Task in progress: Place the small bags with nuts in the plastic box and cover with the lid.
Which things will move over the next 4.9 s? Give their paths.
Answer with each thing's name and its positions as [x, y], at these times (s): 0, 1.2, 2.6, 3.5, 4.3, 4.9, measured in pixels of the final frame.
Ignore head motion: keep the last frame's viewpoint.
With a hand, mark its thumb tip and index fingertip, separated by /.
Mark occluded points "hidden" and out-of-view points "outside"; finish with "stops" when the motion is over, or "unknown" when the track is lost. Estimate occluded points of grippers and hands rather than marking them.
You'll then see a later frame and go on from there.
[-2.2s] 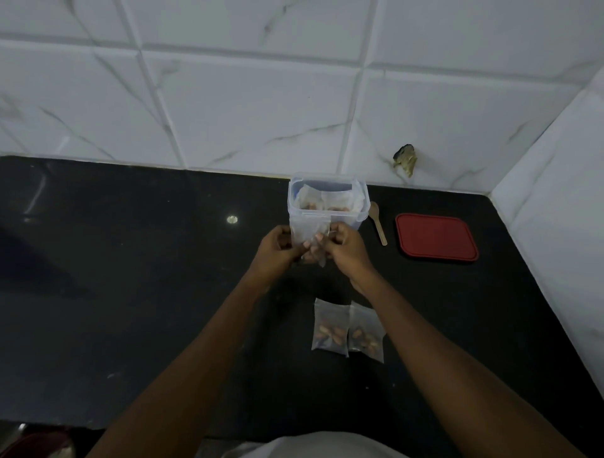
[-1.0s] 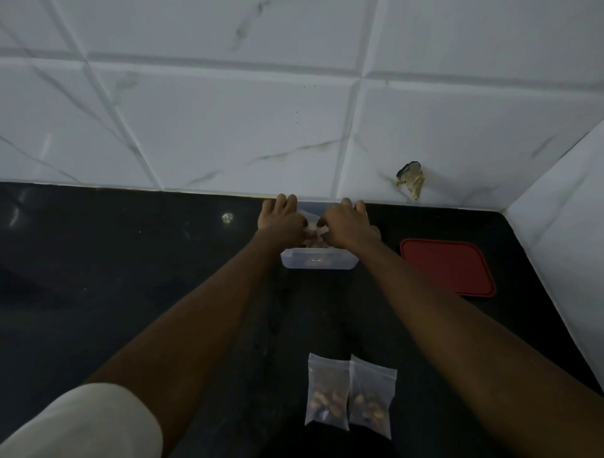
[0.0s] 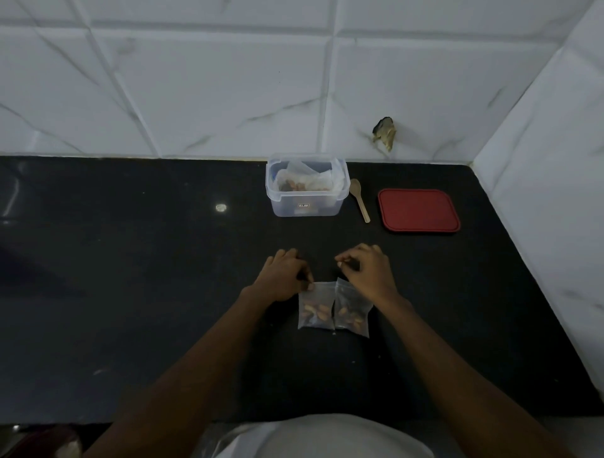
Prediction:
small clear bag of nuts: [317, 306] [315, 179] [311, 180] hidden hidden hidden
small clear bag of nuts: [352, 309] [352, 309] [347, 274] [306, 170] [307, 182] [310, 178]
left hand: [311, 284]/[311, 278] [311, 180]/[313, 165] [341, 256]/[340, 256] [298, 162]/[295, 151] [297, 184]/[299, 171] [382, 200]/[377, 196]
right hand: [340, 265]/[335, 261] [325, 173]/[326, 173] [362, 254]/[360, 256] [312, 166]/[314, 158] [316, 186]/[318, 180] [407, 186]/[402, 183]

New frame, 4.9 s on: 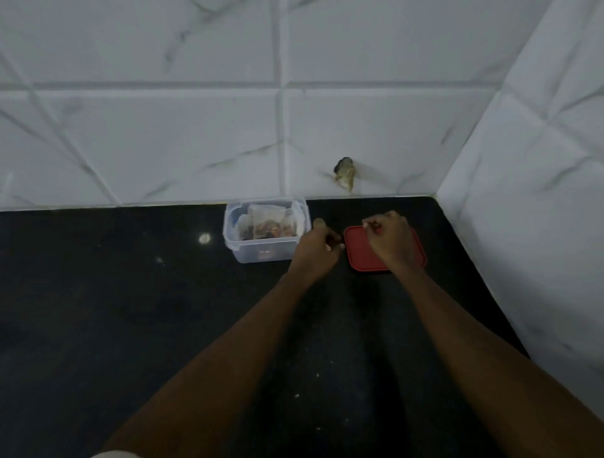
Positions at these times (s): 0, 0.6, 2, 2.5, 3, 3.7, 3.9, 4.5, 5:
red plastic lid: [383, 248] [383, 247] [279, 213] [267, 216] [268, 218] [268, 219] [269, 219] [272, 221] [279, 220]
clear plastic box: [267, 232] [267, 232] [267, 232] [267, 232] [267, 232] [267, 232] [267, 232] [269, 247] [278, 247]
left hand: [341, 245]/[337, 239] [368, 250]/[360, 255] [238, 210]/[236, 202] [225, 217]/[226, 210] [236, 224]/[230, 204] [250, 212]/[233, 192] [254, 212]/[234, 194] [233, 206]/[230, 204] [236, 206]/[242, 206]
right hand: [367, 226]/[363, 223] [413, 255]/[414, 246] [319, 213]/[313, 203] [303, 209]/[304, 203] [304, 217]/[301, 210] [278, 210]/[283, 190] [279, 210]/[283, 190] [306, 205]/[305, 205] [315, 203]/[309, 212]

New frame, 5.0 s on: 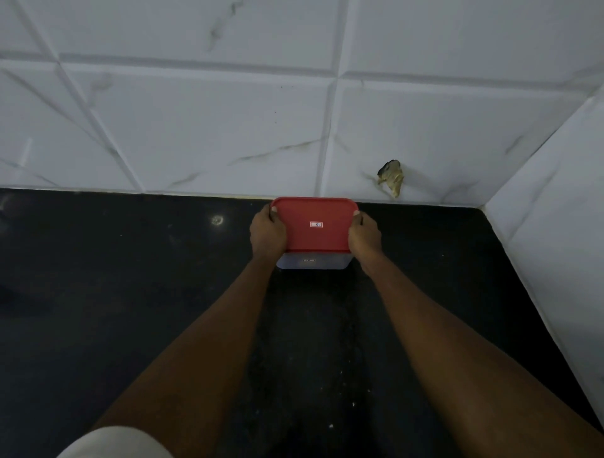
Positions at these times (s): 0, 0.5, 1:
left hand: [271, 207]/[276, 206] [293, 209]/[287, 192] [301, 211]/[289, 193]
right hand: [358, 210]/[347, 218] [343, 215]/[346, 194] [340, 217]/[345, 194]

